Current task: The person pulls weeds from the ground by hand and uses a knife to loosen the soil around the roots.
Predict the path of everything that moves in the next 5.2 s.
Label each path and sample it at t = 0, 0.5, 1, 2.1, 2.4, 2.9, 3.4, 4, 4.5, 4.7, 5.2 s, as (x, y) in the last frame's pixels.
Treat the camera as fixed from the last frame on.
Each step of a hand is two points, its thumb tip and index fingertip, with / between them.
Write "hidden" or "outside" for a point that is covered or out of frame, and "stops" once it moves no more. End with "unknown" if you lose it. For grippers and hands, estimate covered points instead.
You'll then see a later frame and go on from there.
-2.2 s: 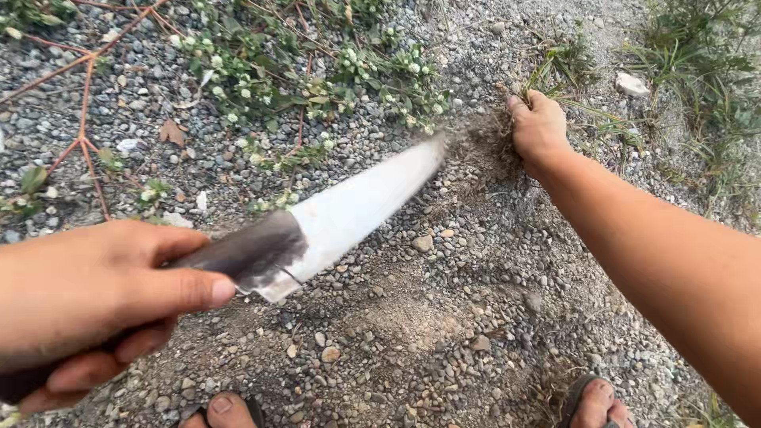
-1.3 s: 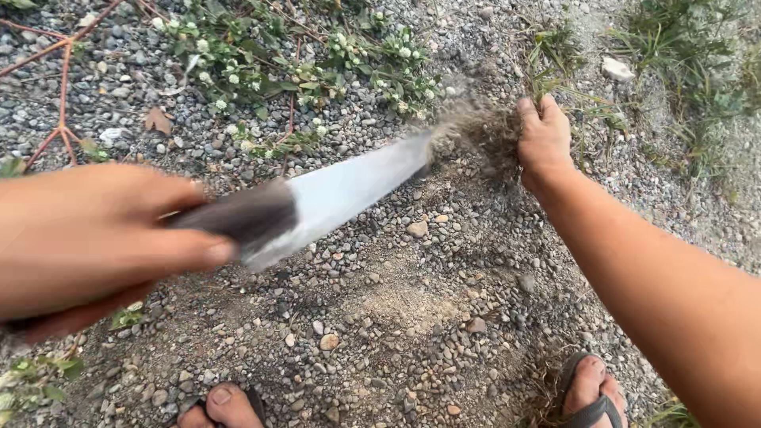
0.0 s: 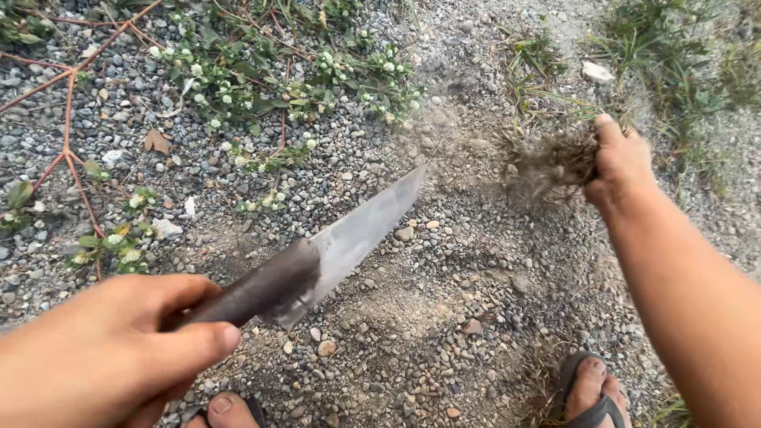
knife with dark handle: (315, 262) (445, 174) (405, 192) (422, 185) (417, 174) (400, 170) (427, 191) (366, 194) (392, 167) (483, 163) (449, 200)
grass weed clump with roots: (568, 158) (540, 144) (533, 142) (527, 125) (532, 135) (532, 139) (529, 143) (573, 180) (574, 154) (538, 142) (530, 146)
left hand: (225, 342)/(211, 332) (429, 182)/(420, 201) (368, 233)/(357, 229) (391, 228)/(378, 215) (373, 215)/(360, 198) (368, 184)/(327, 202) (394, 230)/(375, 215) (302, 254)/(266, 247) (324, 187)/(260, 201) (457, 176)/(442, 195) (426, 252)/(419, 245)
right hand: (602, 120)/(599, 132) (519, 102)/(551, 103) (534, 113)/(551, 111) (532, 83)/(527, 87) (547, 85)/(537, 92) (549, 90)/(537, 101) (552, 100)/(549, 103) (601, 113)/(595, 128) (569, 104)/(598, 141) (523, 97)/(552, 121) (546, 110)/(548, 138)

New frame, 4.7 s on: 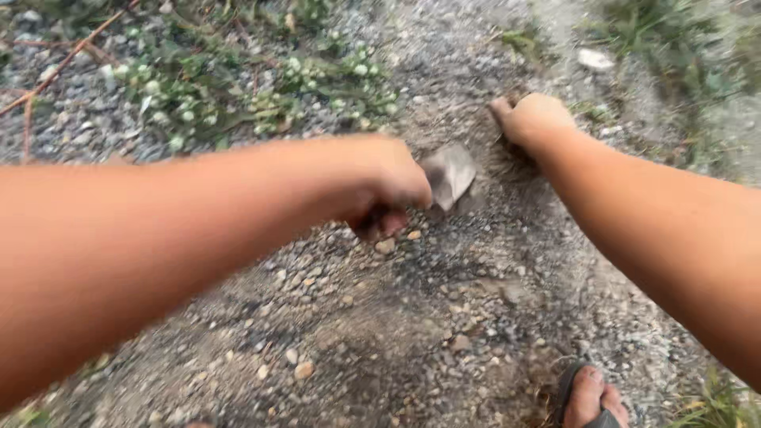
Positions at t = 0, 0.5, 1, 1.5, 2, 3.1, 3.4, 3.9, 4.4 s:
knife with dark handle: (438, 181) (419, 218) (388, 210) (489, 196) (450, 194) (483, 175) (465, 144) (453, 196) (563, 154)
grass weed clump with roots: (514, 143) (508, 148) (534, 162) (547, 158) (548, 151) (585, 140) (596, 157) (675, 155) (613, 176)
left hand: (414, 197)/(399, 218) (400, 273)/(394, 267) (333, 265)/(320, 253) (483, 215)/(469, 228) (410, 239)/(392, 227) (448, 211)/(422, 204) (401, 176)/(386, 155) (413, 204)/(354, 217) (555, 164)/(526, 183)
right hand: (491, 101)/(526, 119) (517, 110)/(525, 136) (561, 130)/(565, 151) (545, 119)/(563, 111) (572, 121)/(575, 129) (618, 115)/(616, 120) (646, 132)/(641, 133) (705, 141)/(693, 143) (617, 139)/(633, 132)

